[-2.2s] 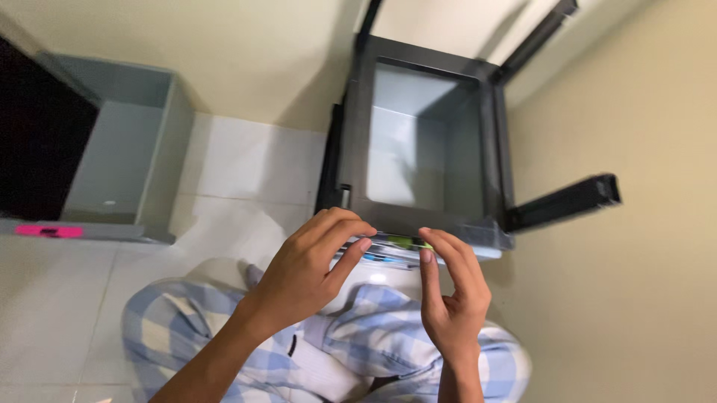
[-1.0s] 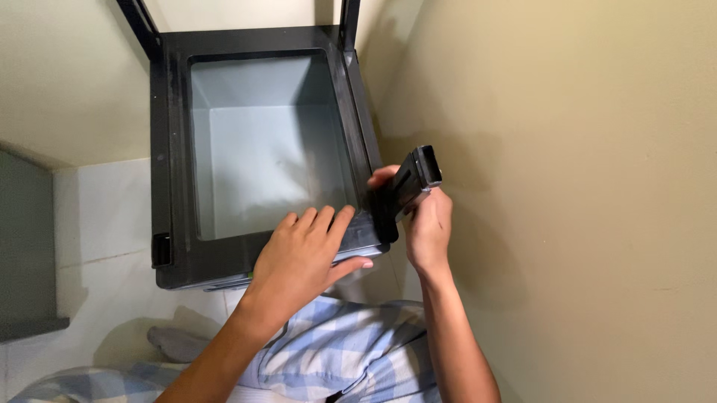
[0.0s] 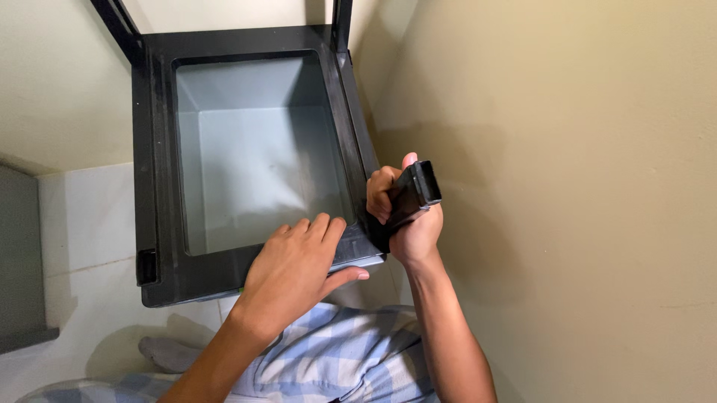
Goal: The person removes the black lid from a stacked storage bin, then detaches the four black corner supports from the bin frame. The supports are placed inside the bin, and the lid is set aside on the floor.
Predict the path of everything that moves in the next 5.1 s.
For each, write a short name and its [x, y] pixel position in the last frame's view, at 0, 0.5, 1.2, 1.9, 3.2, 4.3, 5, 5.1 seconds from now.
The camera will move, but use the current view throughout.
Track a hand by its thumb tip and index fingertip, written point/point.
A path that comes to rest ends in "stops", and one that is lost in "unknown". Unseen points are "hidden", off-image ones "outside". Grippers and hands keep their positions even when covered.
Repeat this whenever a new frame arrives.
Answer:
black plastic corner support: [407, 198] [413, 201] [418, 200] [447, 203] [210, 302] [171, 311] [166, 321] [167, 320]
left hand: [367, 278]/[330, 238] [369, 277]/[330, 240] [365, 279]/[325, 243] [363, 278]/[328, 228] [211, 254]/[216, 230] [153, 275]/[207, 227] [145, 290]/[214, 236] [149, 291]/[212, 237]
right hand: [420, 157]/[392, 210] [417, 159]/[399, 213] [421, 155]/[400, 213] [455, 153]/[425, 215] [286, 273]/[232, 315] [213, 352]/[236, 289] [208, 361]/[236, 298] [209, 361]/[237, 297]

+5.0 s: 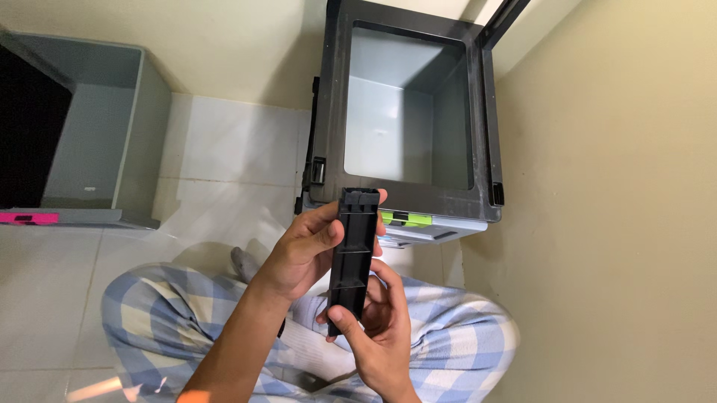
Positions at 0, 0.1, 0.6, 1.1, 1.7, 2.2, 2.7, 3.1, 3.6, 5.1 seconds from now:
black plastic corner support: [353, 260] [353, 260] [334, 247] [291, 234] [164, 194] [80, 154] [145, 173] [164, 186] [164, 186] [125, 170]
left hand: [335, 226]/[378, 196] [338, 228]/[375, 197] [354, 233]/[329, 197] [274, 213]/[261, 187] [155, 209]/[114, 167] [87, 158]/[50, 136] [150, 182]/[127, 163] [168, 196]/[143, 173] [158, 194]/[152, 143] [201, 194]/[198, 169]
right hand: [333, 310]/[363, 261] [333, 310]/[362, 260] [325, 290]/[316, 265] [295, 265]/[275, 252] [172, 254]/[174, 219] [138, 186]/[144, 162] [144, 177]/[143, 148] [142, 175]/[146, 147] [137, 170]/[147, 148] [243, 202]/[244, 159]

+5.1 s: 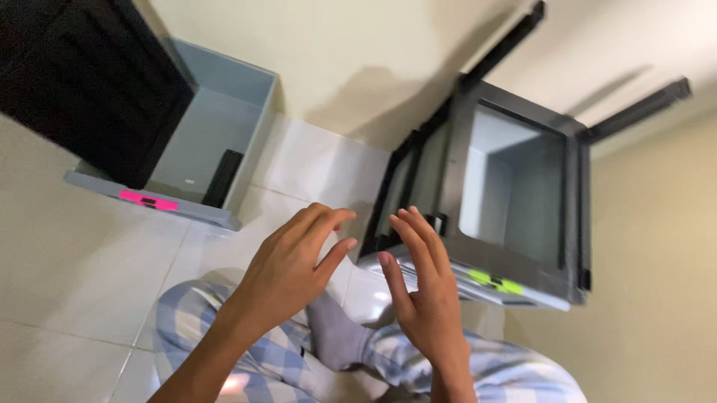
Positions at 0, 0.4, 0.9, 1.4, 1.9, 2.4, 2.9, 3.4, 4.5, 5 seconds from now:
black plastic corner support: [503, 46] [503, 46] [503, 46] [503, 46] [503, 46] [503, 46] [482, 82] [495, 89] [500, 82] [479, 88]
stacked gray storage bin unit with black frame: [504, 193] [504, 193] [497, 198] [504, 204] [515, 216] [544, 218] stops
left hand: [350, 244]/[347, 217] [439, 289]/[422, 243] [451, 284]/[426, 216] [447, 286]/[416, 221] [446, 301]/[412, 237] [447, 152]/[446, 144] [508, 34]/[516, 48] [534, 21]/[503, 89] [550, 8]/[512, 82] [503, 42]/[478, 108]
right hand: [382, 258]/[395, 220] [467, 301]/[505, 266] [477, 310]/[521, 263] [480, 311]/[511, 265] [482, 320]/[510, 276] [526, 228]/[542, 196] [498, 122]/[503, 101] [490, 133]/[493, 131] [491, 130]/[492, 127] [493, 128]/[494, 126]

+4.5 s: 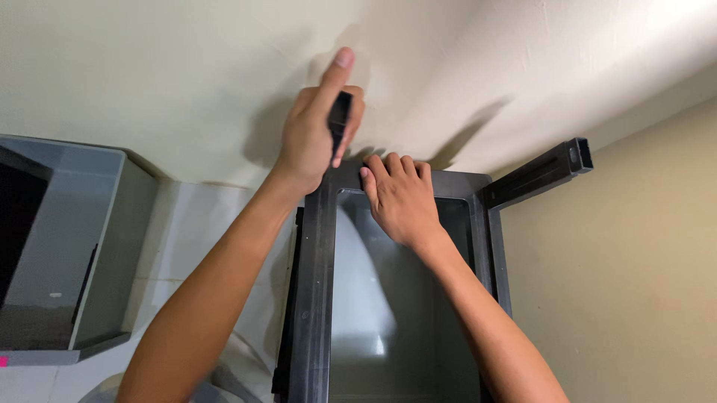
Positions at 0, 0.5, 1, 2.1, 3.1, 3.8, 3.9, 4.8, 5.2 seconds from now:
left hand: [336, 52]/[335, 137] [319, 88]/[322, 163] [324, 86]/[323, 157] [305, 97]/[322, 163] [336, 165]/[326, 140] [339, 170]/[329, 145] [337, 171]/[328, 143] [343, 178]/[330, 144] [337, 180]/[329, 156]

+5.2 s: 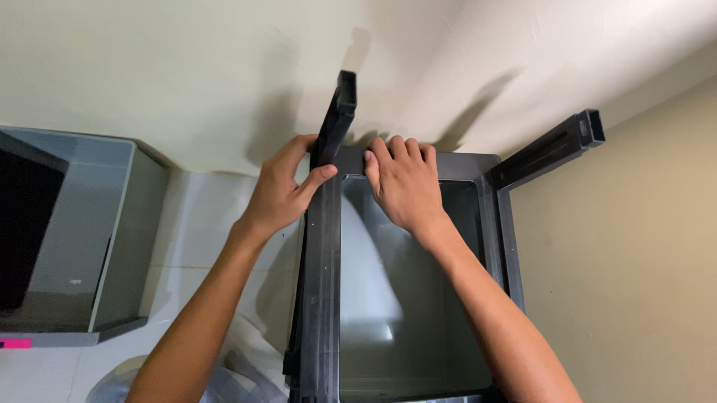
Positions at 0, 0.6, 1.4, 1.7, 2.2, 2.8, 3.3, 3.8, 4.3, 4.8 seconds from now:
black plastic corner support: [337, 120] [336, 99] [284, 193] [288, 268] outside outside outside outside outside outside
left hand: [336, 168]/[328, 144] [333, 149]/[324, 122] [243, 200]/[284, 220] [239, 267]/[280, 287] outside outside outside outside outside outside
right hand: [368, 156]/[377, 151] [364, 155]/[373, 149] [358, 151]/[370, 126] [358, 213]/[352, 195] [349, 392]/[345, 344] outside/[325, 370] outside/[324, 365] outside/[311, 386] outside/[260, 380] [224, 393]/[225, 351]

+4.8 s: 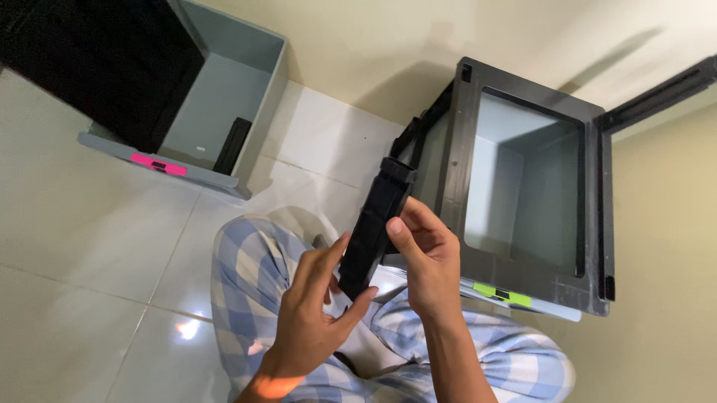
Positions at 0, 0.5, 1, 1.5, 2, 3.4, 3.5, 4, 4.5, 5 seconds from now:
black plastic corner support: [374, 229] [307, 174] [189, 121] [192, 128] [214, 151] [201, 143] stops
stacked gray storage bin unit with black frame: [518, 190] [518, 190] [518, 190] [518, 190] [518, 190] [518, 190] [518, 190] [518, 190] [498, 193] [491, 193]
left hand: [373, 294]/[344, 233] [288, 230]/[282, 187] [193, 155]/[163, 124] [203, 135]/[182, 121] [210, 165]/[202, 147] [291, 159]/[290, 153] [327, 186]/[323, 179] [432, 310]/[425, 240] [427, 303]/[430, 243] [416, 303]/[422, 238]
right hand: [391, 221]/[385, 196] [310, 182]/[331, 153] [223, 137]/[222, 119] [227, 144]/[227, 126] [226, 140]/[229, 124] [310, 173]/[311, 142] [348, 193]/[348, 161] [520, 299]/[572, 275] [526, 333]/[626, 308] [522, 339]/[613, 323]

